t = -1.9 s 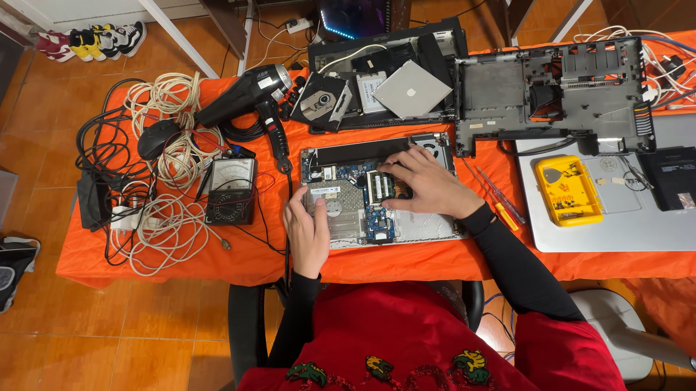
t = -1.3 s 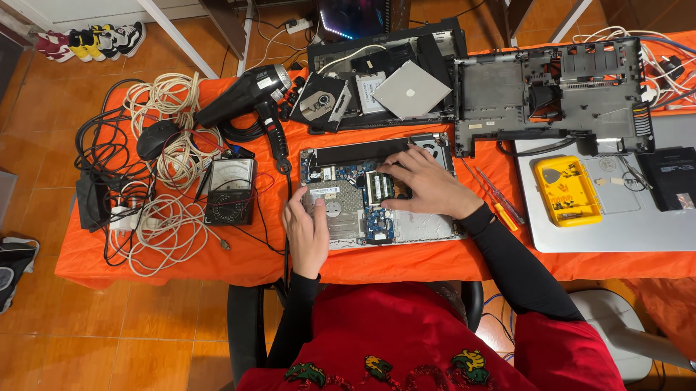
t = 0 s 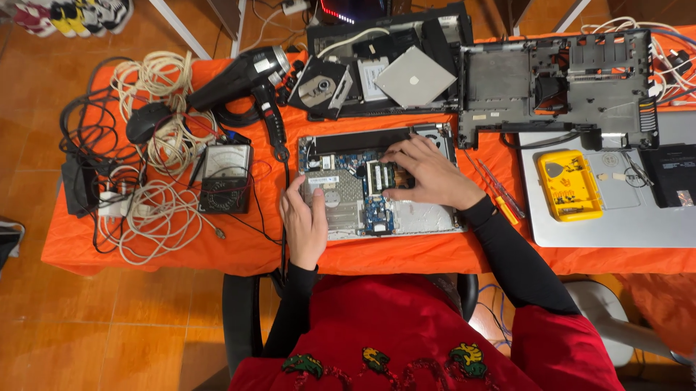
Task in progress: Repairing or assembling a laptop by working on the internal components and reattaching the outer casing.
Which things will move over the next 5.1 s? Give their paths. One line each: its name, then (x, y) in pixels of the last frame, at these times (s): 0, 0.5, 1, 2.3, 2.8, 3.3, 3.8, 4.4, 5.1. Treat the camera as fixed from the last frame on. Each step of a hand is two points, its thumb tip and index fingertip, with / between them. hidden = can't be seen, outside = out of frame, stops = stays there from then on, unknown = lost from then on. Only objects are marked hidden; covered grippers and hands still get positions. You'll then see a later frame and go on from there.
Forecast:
left hand: (318, 192)/(304, 178) (319, 193)/(305, 179) (375, 208)/(364, 141) (379, 210)/(381, 167) (379, 210)/(380, 172) (378, 213)/(381, 173) (378, 217)/(382, 172) (376, 217)/(382, 172) (348, 171)/(339, 134)
right hand: (386, 198)/(385, 163) (389, 198)/(387, 161) (394, 195)/(389, 158) (394, 199)/(387, 168) (393, 198)/(385, 166) (392, 199)/(386, 168) (392, 203)/(387, 171) (392, 202)/(386, 172) (390, 215)/(383, 172)

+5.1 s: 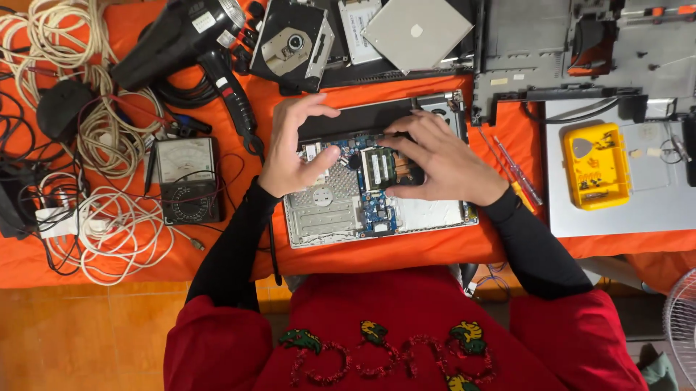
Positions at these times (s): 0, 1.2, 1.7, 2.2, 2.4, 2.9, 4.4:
left hand: (335, 147)/(320, 97) (339, 142)/(326, 104) (339, 139)/(327, 101) (330, 132)/(320, 105) (324, 132)/(315, 107) (294, 117)/(284, 95) (289, 109)/(287, 82)

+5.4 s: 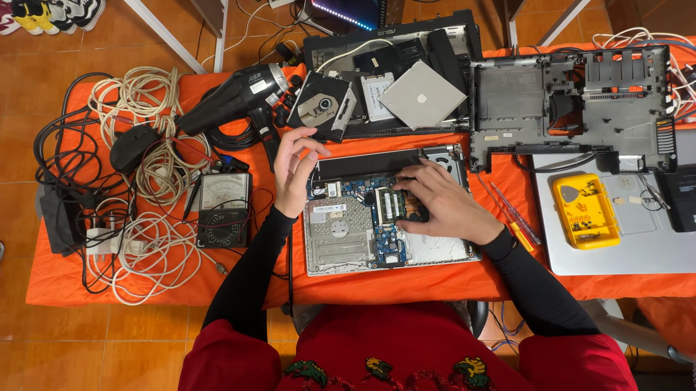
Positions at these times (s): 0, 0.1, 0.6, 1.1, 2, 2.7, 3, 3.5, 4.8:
black hair dryer: (241, 96) (241, 96) (241, 96) (241, 96) (241, 96) (241, 96) (241, 96) (241, 96) (364, 147)
left hand: (315, 154)/(314, 132) (314, 153)/(312, 131) (355, 192)/(352, 153) (362, 211)/(368, 163) (362, 205)/(369, 167) (308, 137)/(322, 125) (286, 132)/(309, 121) (273, 129)/(283, 109) (385, 227)/(347, 220)
right hand: (398, 228)/(396, 188) (399, 228)/(397, 189) (397, 228)/(395, 187) (395, 228)/(391, 182) (395, 224)/(394, 180) (458, 143)/(462, 140) (474, 129)/(464, 136) (473, 132)/(460, 137) (397, 214)/(390, 177)

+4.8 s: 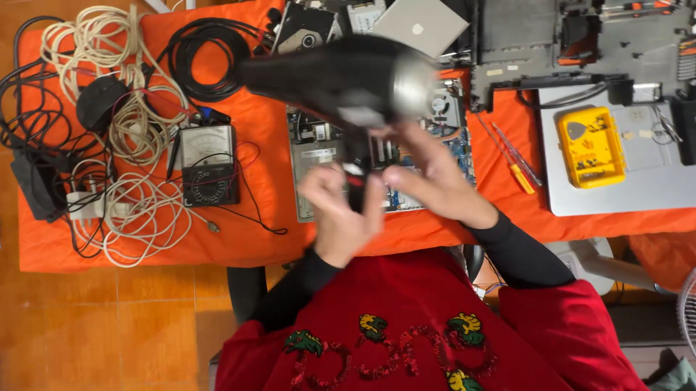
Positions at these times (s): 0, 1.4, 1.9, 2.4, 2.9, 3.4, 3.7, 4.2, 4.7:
black hair dryer: (350, 87) (501, 164) (453, 153) (353, 117) (357, 118) (394, 200) (436, 168) (490, 189) (560, 217)
left hand: (376, 179)/(335, 172) (325, 183)/(298, 159) (321, 185)/(297, 158) (315, 185)/(296, 160) (300, 185)/(286, 158) (273, 179)/(279, 154) (271, 181)/(279, 154) (273, 177)/(287, 151) (277, 174)/(283, 150)
right hand: (389, 162)/(380, 121) (485, 192)/(479, 177) (438, 186)/(434, 163) (362, 157)/(352, 135) (357, 157)/(350, 138) (405, 234)/(397, 219) (428, 204)/(420, 185) (474, 223)/(467, 200) (533, 250)/(532, 224)

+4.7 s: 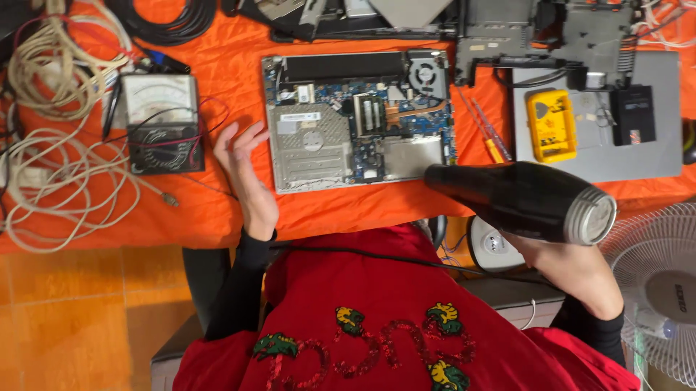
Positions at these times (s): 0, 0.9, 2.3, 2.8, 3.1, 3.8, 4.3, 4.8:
black hair dryer: (527, 201) (525, 143) (540, 95) (544, 86) (548, 82) (527, 79) (568, 138) (566, 189)
left hand: (237, 152)/(241, 125) (241, 149)/(240, 124) (268, 333)/(240, 333) unknown
right hand: (501, 231)/(500, 208) (500, 177)/(500, 151) (507, 130)/(509, 114) (507, 123)/(511, 108) (510, 120)/(513, 105) (501, 118)/(506, 88) (530, 173)/(533, 152) (528, 213)/(532, 202)

